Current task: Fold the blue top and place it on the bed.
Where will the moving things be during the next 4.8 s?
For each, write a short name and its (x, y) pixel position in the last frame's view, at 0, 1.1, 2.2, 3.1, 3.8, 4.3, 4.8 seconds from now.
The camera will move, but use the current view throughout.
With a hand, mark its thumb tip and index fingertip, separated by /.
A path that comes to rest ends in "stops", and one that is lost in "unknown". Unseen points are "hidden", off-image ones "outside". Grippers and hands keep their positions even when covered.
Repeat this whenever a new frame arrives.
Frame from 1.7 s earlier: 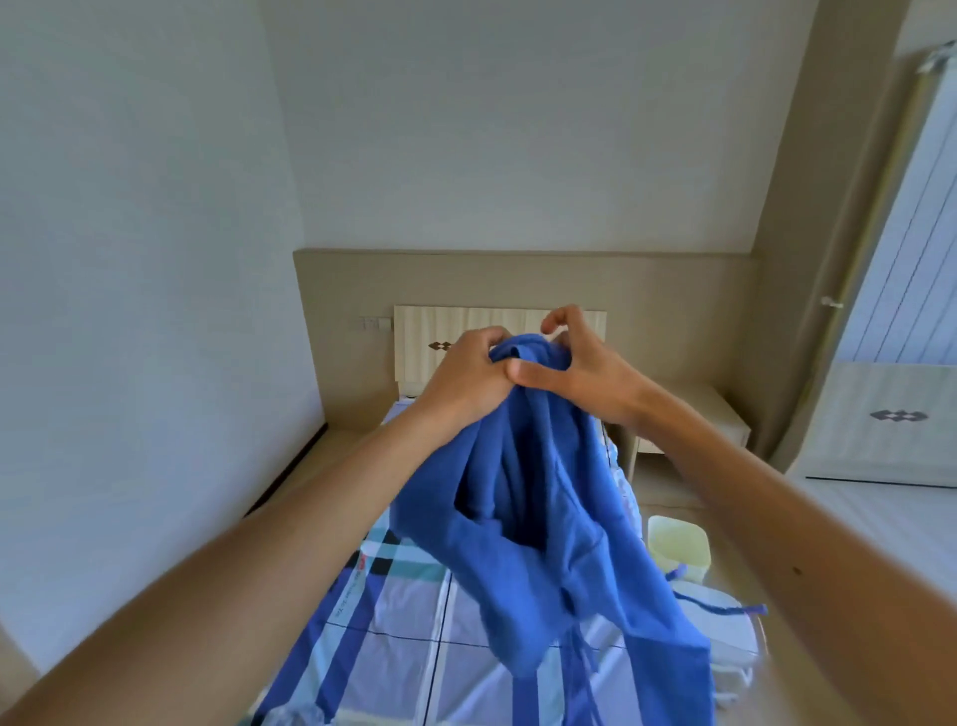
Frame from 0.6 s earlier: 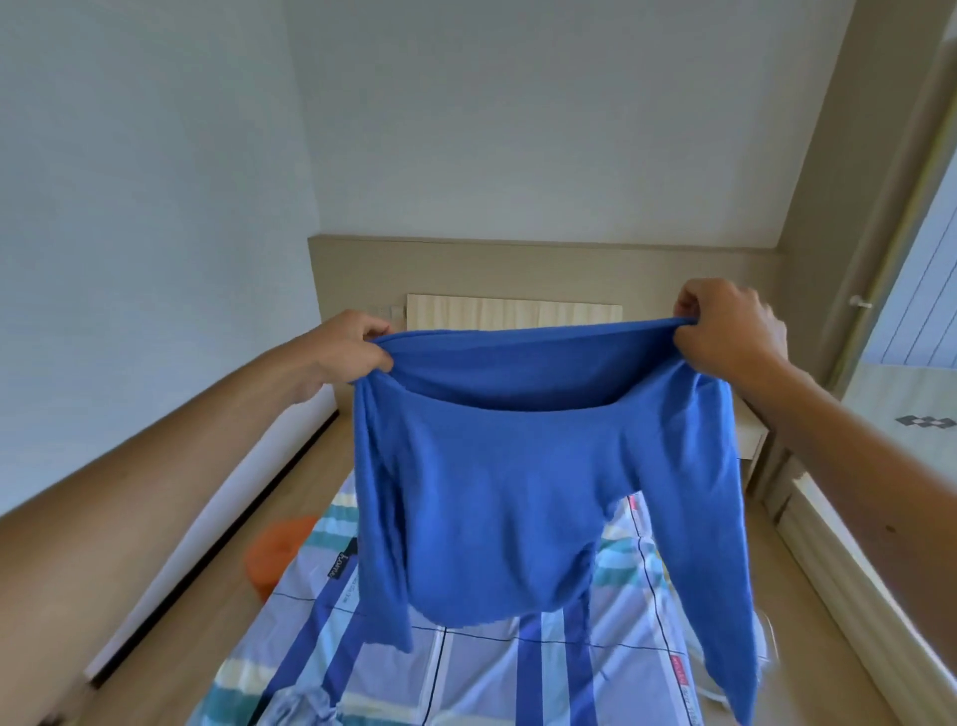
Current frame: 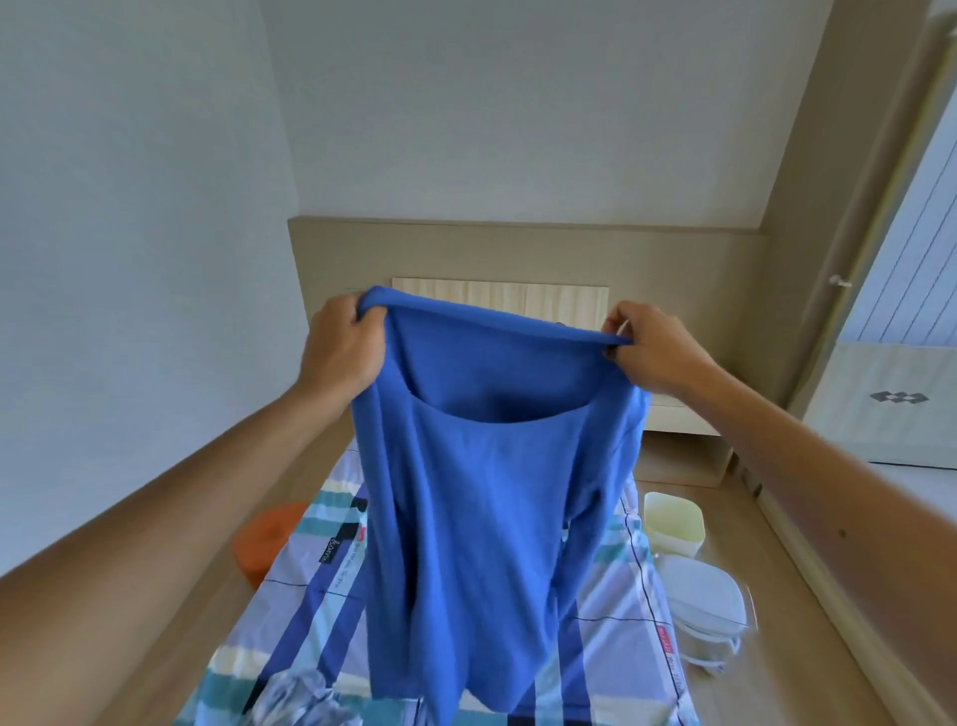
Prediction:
blue long-sleeve top: (486, 501) (490, 513) (447, 682) (453, 704) (448, 708) (441, 707) (457, 691)
left hand: (371, 307)/(375, 332) (321, 353)/(312, 387) (342, 602)/(342, 607) outside outside outside/(489, 725) outside/(492, 713)
right hand: (619, 352)/(607, 343) (605, 364)/(589, 384) (556, 629)/(573, 622) outside outside/(671, 721) (668, 704)/(675, 711) (531, 585)/(534, 586)

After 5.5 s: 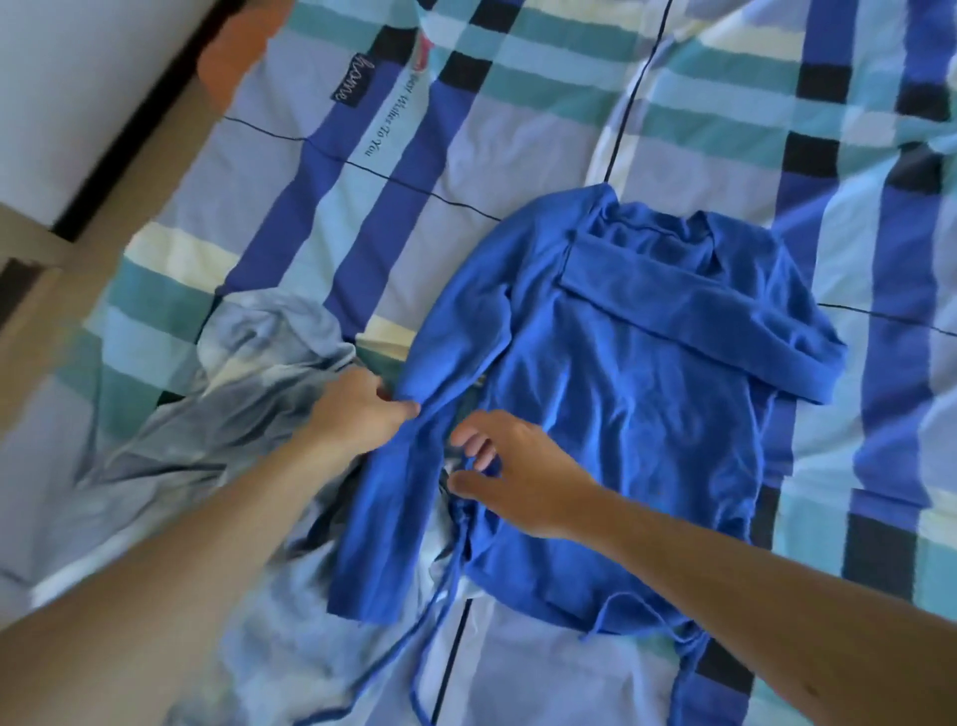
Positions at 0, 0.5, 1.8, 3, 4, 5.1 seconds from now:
blue long-sleeve top: (621, 412) (625, 398) (612, 422) (607, 529) (818, 637) outside
left hand: (422, 405)/(389, 418) (438, 247)/(439, 258) (605, 308)/(580, 258) (548, 484)/(518, 436) (803, 586)/(791, 566) outside
right hand: (448, 483)/(452, 449) (438, 344)/(447, 343) (722, 341)/(752, 311) (689, 563)/(705, 526) (891, 695)/(853, 616) outside

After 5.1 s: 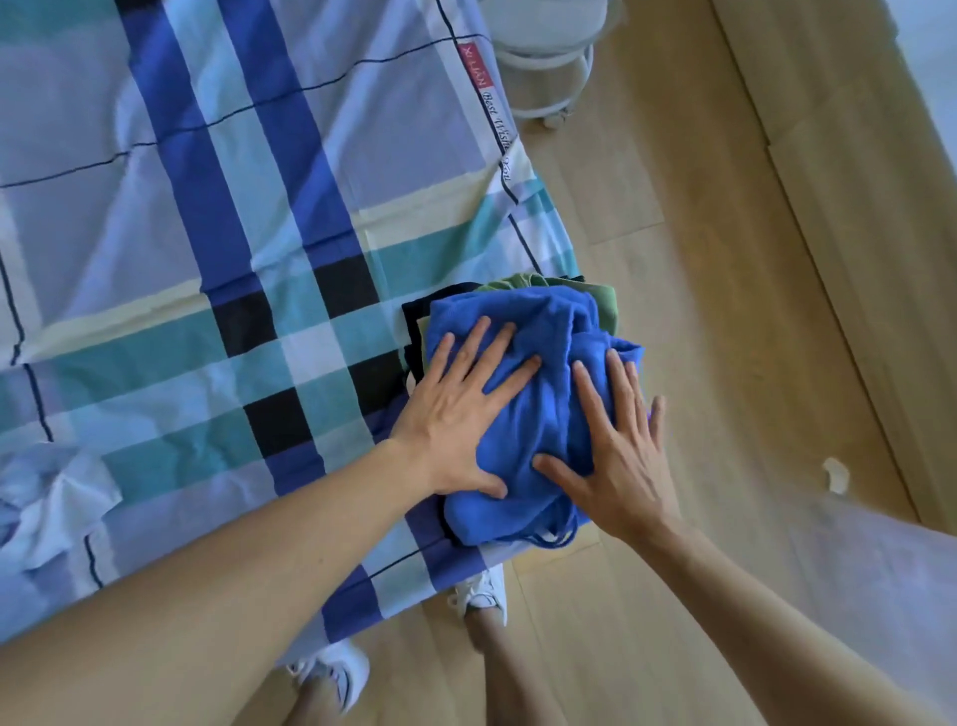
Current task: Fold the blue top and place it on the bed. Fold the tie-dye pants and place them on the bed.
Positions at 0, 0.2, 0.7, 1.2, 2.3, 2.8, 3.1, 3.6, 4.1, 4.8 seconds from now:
blue long-sleeve top: (531, 412) (532, 410) (494, 389) (494, 389) (494, 389) hidden hidden hidden hidden hidden
blue-white tie-dye pants: (45, 516) (45, 516) (45, 516) (96, 516) outside hidden hidden hidden hidden hidden
left hand: (512, 488)/(532, 352) (515, 488)/(535, 354) (101, 558)/(38, 474) outside unknown
right hand: (536, 451)/(582, 363) (532, 453)/(586, 361) (208, 434)/(209, 315) outside unknown

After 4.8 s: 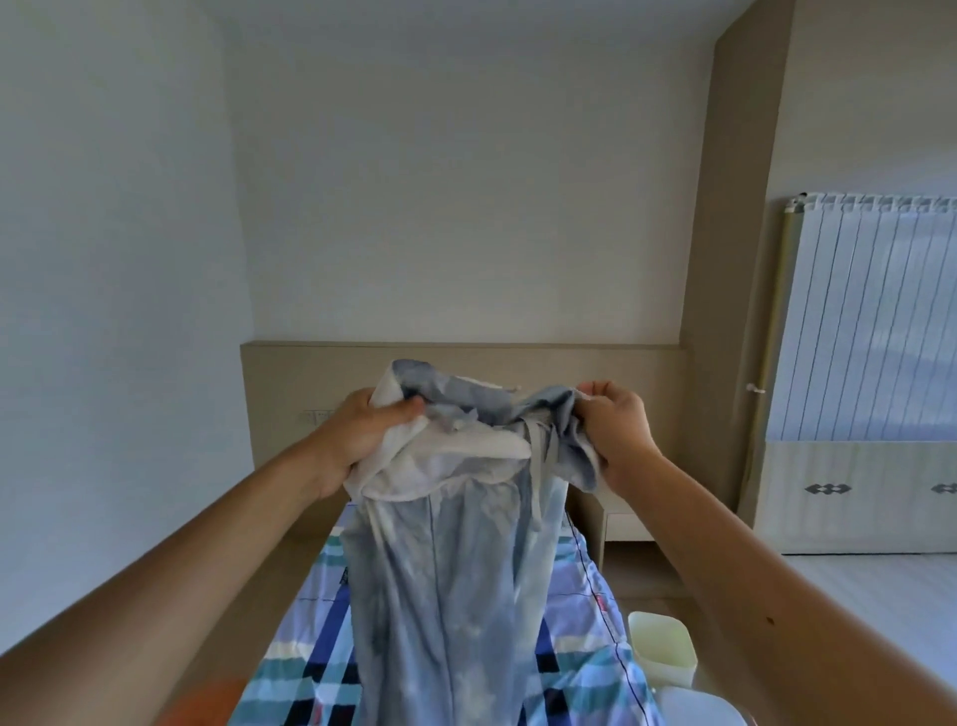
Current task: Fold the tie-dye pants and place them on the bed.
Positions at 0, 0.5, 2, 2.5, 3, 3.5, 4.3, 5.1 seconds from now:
blue-white tie-dye pants: (456, 546) (467, 587) (385, 687) (397, 632) (400, 662) (402, 484) outside outside
left hand: (431, 398)/(431, 406) (350, 331)/(378, 373) (340, 503)/(336, 515) (362, 503)/(365, 486) (341, 535)/(358, 511) (383, 329)/(382, 314) outside outside
right hand: (575, 404)/(573, 403) (552, 350)/(555, 365) (454, 513)/(454, 521) (405, 416)/(406, 433) (408, 509)/(401, 507) (432, 327)/(427, 324) outside outside

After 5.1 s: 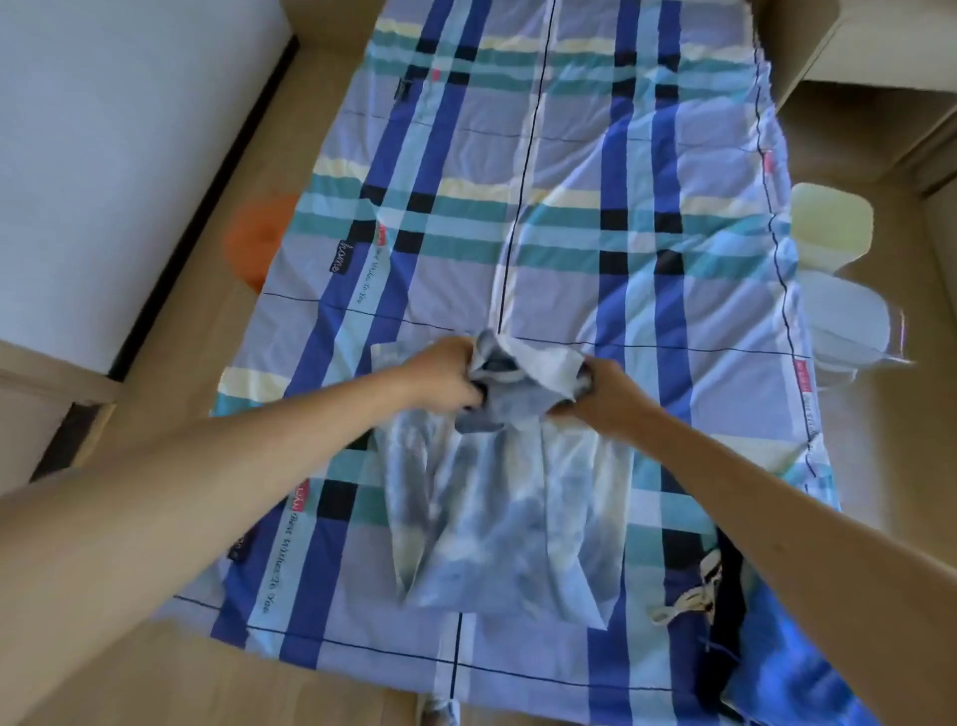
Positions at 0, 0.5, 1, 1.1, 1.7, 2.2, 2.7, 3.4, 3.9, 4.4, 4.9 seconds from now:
blue-white tie-dye pants: (505, 486) (500, 458) (501, 451) (500, 459) (497, 504) (493, 498) (485, 492) (429, 478) (432, 496) (526, 518) (883, 649)
left hand: (474, 399)/(483, 387) (474, 620)/(489, 546) (451, 567)/(473, 559) (447, 567)/(471, 566) (448, 465)/(462, 461) (516, 531)/(515, 483) (518, 549)/(519, 505) (389, 486)/(384, 492) (408, 502)/(398, 491) (516, 530)/(512, 509) (863, 664)/(840, 627)
right hand: (545, 418)/(555, 382) (521, 630)/(515, 540) (554, 572)/(525, 556) (546, 575)/(520, 564) (547, 463)/(540, 466) (584, 557)/(646, 557) (559, 515)/(573, 512) (385, 538)/(386, 493) (441, 498)/(454, 481) (546, 521)/(563, 488) (937, 678)/(954, 638)

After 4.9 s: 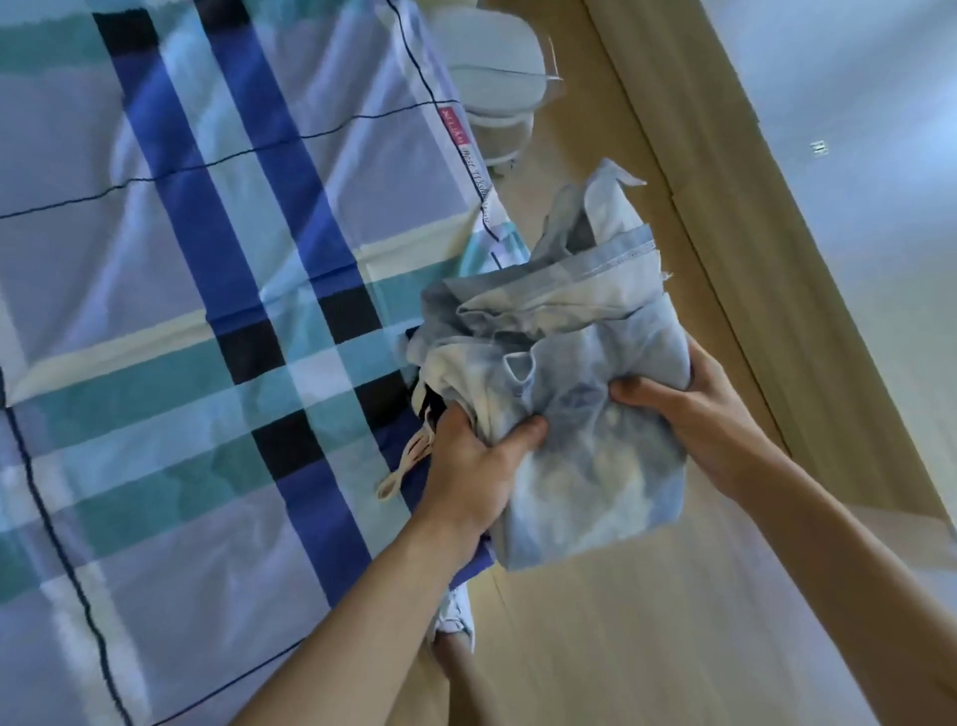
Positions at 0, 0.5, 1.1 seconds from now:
blue-white tie-dye pants: (556, 392) (550, 387) (506, 398)
left hand: (543, 423)/(520, 392) (574, 407)/(565, 311) (525, 497)/(505, 371)
right hand: (607, 392)/(615, 334) (559, 408)/(611, 331) (515, 450)/(534, 364)

